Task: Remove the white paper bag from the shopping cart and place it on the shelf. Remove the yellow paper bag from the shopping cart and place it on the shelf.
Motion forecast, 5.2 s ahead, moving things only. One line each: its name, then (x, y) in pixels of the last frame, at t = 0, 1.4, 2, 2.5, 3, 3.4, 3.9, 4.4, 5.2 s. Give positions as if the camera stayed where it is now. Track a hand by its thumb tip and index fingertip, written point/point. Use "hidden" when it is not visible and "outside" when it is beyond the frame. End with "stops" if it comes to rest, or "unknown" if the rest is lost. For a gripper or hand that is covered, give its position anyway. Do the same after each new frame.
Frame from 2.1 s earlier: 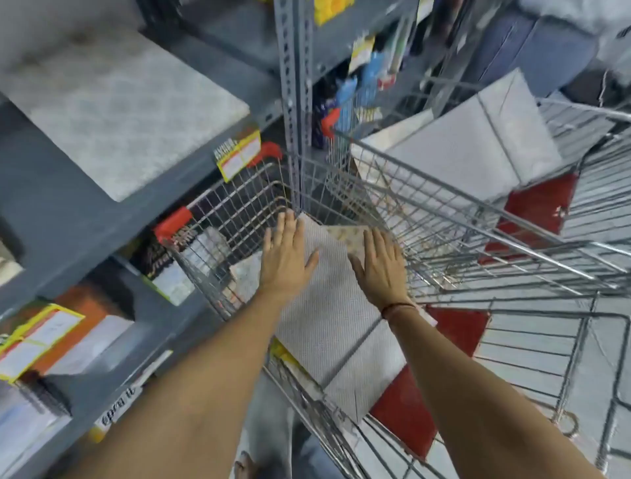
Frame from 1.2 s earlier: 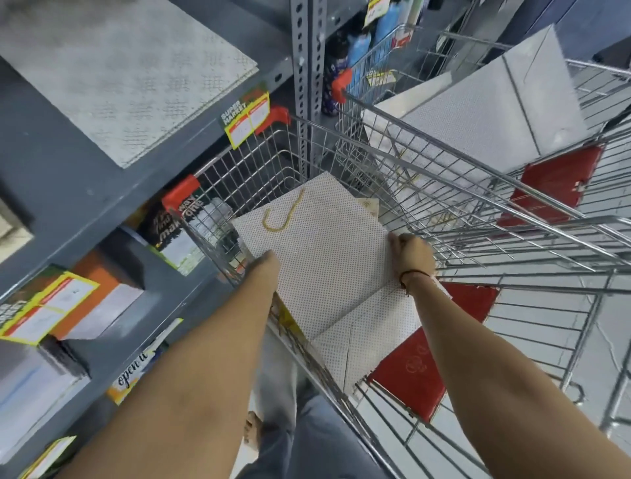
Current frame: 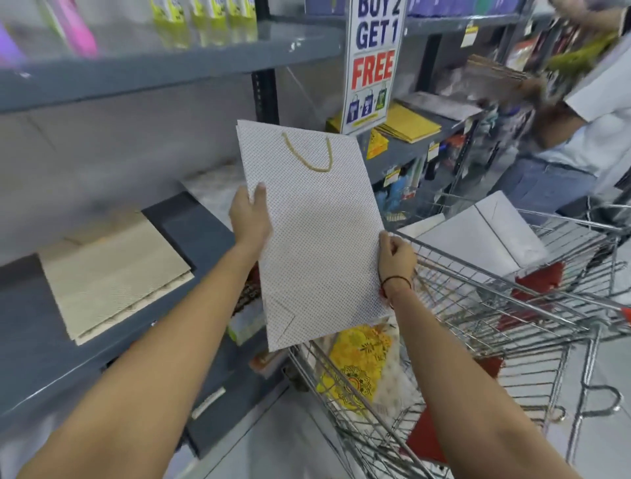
white textured paper bag: (315, 235) (258, 192) (257, 199) stops
yellow mandala paper bag: (357, 365) (357, 365) (357, 365) (358, 340) (366, 321) (354, 229) (266, 190) outside outside
left hand: (258, 181)/(265, 189) (242, 208)/(234, 218) (271, 236)/(243, 222) (355, 353)/(333, 336) (352, 321)/(343, 324) (323, 229)/(324, 241) (227, 190)/(235, 197) outside outside
right hand: (385, 232)/(378, 254) (298, 180)/(311, 185) (308, 193)/(318, 192) (380, 354)/(383, 367) (381, 344)/(382, 346) (371, 251)/(366, 250) (298, 220)/(299, 215) (52, 268)/(53, 264) outside

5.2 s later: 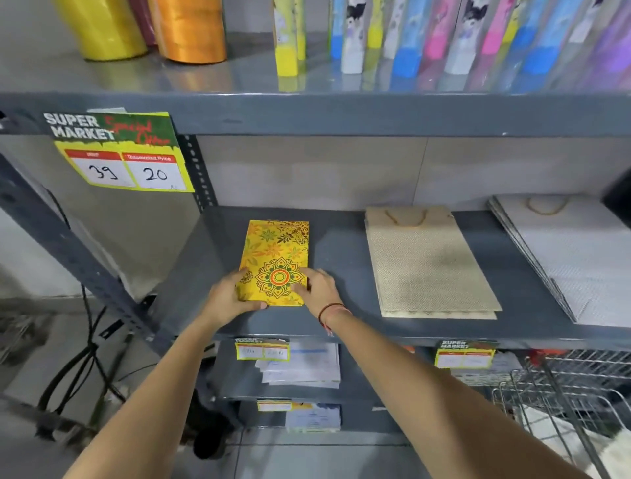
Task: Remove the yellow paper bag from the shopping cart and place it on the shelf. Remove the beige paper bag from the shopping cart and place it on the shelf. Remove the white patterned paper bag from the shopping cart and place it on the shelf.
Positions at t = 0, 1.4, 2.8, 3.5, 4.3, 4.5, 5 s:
beige floral paper bag: hidden outside outside (448, 238) (417, 254) (412, 257) (412, 257)
left hand: (267, 306)/(249, 269) outside outside (412, 259)/(408, 254) (395, 256)/(387, 249) (479, 266)/(479, 257) outside
right hand: (293, 286)/(300, 271) outside outside (535, 250)/(531, 251) (480, 251)/(485, 248) (554, 266)/(553, 263) outside

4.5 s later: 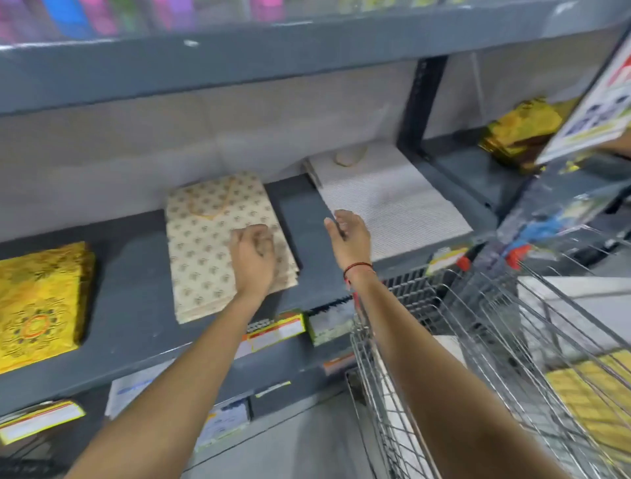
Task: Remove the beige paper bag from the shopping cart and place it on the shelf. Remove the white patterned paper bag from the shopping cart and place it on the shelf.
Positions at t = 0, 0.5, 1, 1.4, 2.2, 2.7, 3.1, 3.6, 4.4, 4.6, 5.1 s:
white gold-patterned paper bag: (444, 356) (444, 356) (457, 422) (473, 424) (482, 398) (466, 323) (444, 263) (382, 171) (376, 201) stops
left hand: (263, 241)/(266, 231) (463, 359)/(448, 345) (400, 403)/(400, 420) (433, 390)/(414, 404) (459, 334)/(459, 365) (391, 289)/(394, 315) (376, 285)/(385, 298) (346, 191)/(344, 194) (385, 261)/(364, 236) (384, 263)/(364, 239) (382, 263)/(365, 243)
right hand: (328, 221)/(334, 217) (491, 385)/(495, 386) (491, 459)/(511, 472) (499, 445)/outside (545, 442)/(532, 456) (569, 403)/(588, 460) (545, 326)/(552, 371) (457, 216)/(459, 206) (448, 214)/(454, 206) (444, 232)/(455, 213) (459, 241)/(456, 207)

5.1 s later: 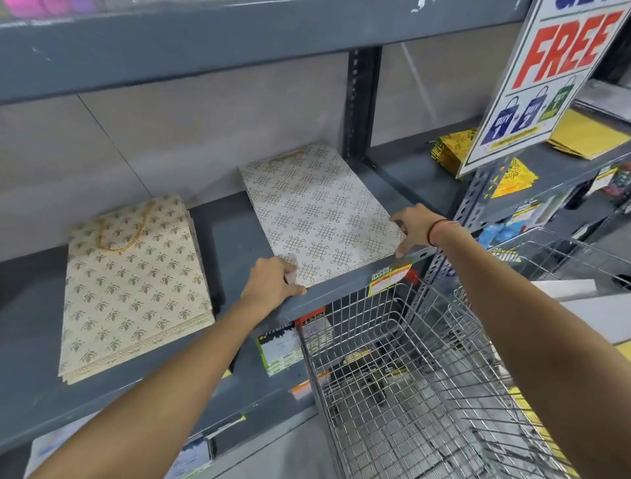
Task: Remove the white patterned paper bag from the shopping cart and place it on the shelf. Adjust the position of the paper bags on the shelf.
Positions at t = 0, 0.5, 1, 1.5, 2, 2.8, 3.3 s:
beige floral paper bag: (136, 283) (136, 283) (136, 283) (131, 280) (133, 282) (117, 286) (102, 293)
white gold-patterned paper bag: (320, 212) (321, 212) (334, 202) stops
left hand: (307, 290)/(291, 266) (299, 298)/(293, 264) (105, 336)/(94, 326) (100, 382)/(74, 355) (85, 381)/(77, 358) (21, 391)/(18, 365) outside
right hand: (393, 256)/(391, 219) (385, 258)/(389, 222) (196, 278)/(210, 257) (184, 337)/(199, 293) (192, 340)/(206, 300) (155, 328)/(169, 298) outside

